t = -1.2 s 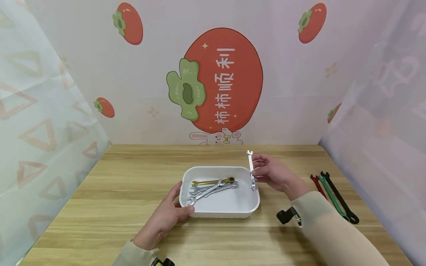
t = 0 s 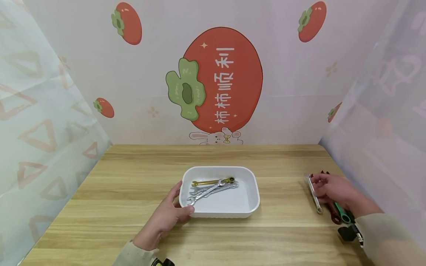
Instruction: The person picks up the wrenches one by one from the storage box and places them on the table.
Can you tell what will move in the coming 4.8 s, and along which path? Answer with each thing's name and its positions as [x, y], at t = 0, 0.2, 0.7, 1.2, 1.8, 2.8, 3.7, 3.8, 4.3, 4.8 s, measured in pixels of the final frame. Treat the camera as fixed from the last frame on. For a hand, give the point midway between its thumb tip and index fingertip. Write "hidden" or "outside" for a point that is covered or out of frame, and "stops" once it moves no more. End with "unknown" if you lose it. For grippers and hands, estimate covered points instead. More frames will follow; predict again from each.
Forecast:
medium silver open-end wrench: [206, 191] [206, 191] [206, 191] [206, 191] [206, 191] [206, 191] [211, 200] stops
right hand: [313, 189] [314, 192] [309, 187] [313, 186] [287, 166] [201, 178] [215, 195] [215, 195] [213, 196] [209, 201]

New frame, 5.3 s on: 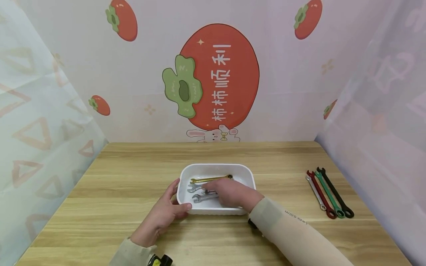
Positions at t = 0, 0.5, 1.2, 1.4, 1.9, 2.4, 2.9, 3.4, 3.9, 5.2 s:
medium silver open-end wrench: [213, 196] [221, 181] [243, 165] [256, 166] [288, 177] [303, 191] [306, 192] stops
right hand: [209, 194] [220, 177] [245, 157] [259, 157] [289, 169] [304, 183] [307, 182] [300, 183] [284, 171] [212, 187]

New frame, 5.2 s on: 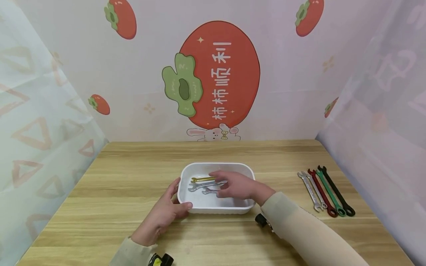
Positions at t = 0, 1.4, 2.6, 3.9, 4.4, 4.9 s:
small silver open-end wrench: [217, 191] [219, 192] [248, 167] [303, 194] stops
right hand: [213, 186] [217, 191] [248, 159] [303, 183] [297, 181] [279, 162]

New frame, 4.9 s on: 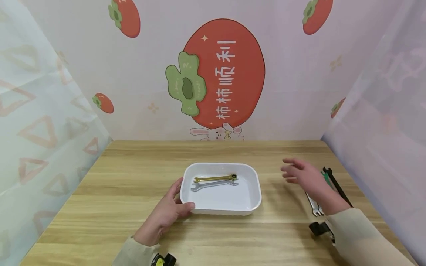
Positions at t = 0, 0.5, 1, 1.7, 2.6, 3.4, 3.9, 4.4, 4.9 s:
large silver open-end wrench: [214, 184] [214, 184] [214, 184] [217, 190] [218, 193] [219, 195] [221, 191] [230, 175] [253, 166]
right hand: [284, 163] [223, 159] [212, 173] [212, 182] [217, 193] [217, 193] [219, 188] [226, 171] [252, 156]

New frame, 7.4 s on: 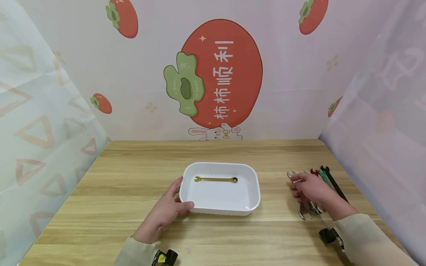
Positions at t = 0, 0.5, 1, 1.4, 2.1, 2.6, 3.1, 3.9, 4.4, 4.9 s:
gold ratchet wrench: [216, 180] [216, 180] [216, 180] [216, 180] [215, 187] [215, 188] [216, 189] [261, 160] [285, 181] [290, 192]
right hand: [295, 183] [296, 181] [254, 155] [217, 168] [216, 187] [216, 188] [220, 187] [263, 159] [288, 179] [292, 191]

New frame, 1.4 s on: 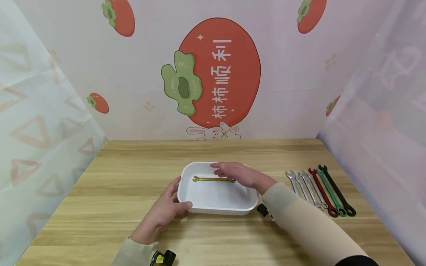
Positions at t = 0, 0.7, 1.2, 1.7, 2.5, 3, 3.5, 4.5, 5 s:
gold ratchet wrench: [214, 179] [213, 187] [213, 188] [214, 189] [259, 160] [283, 180] [288, 192] [288, 192] [287, 184]
right hand: [215, 168] [214, 187] [214, 187] [218, 186] [261, 159] [286, 178] [291, 190] [286, 196] [284, 197]

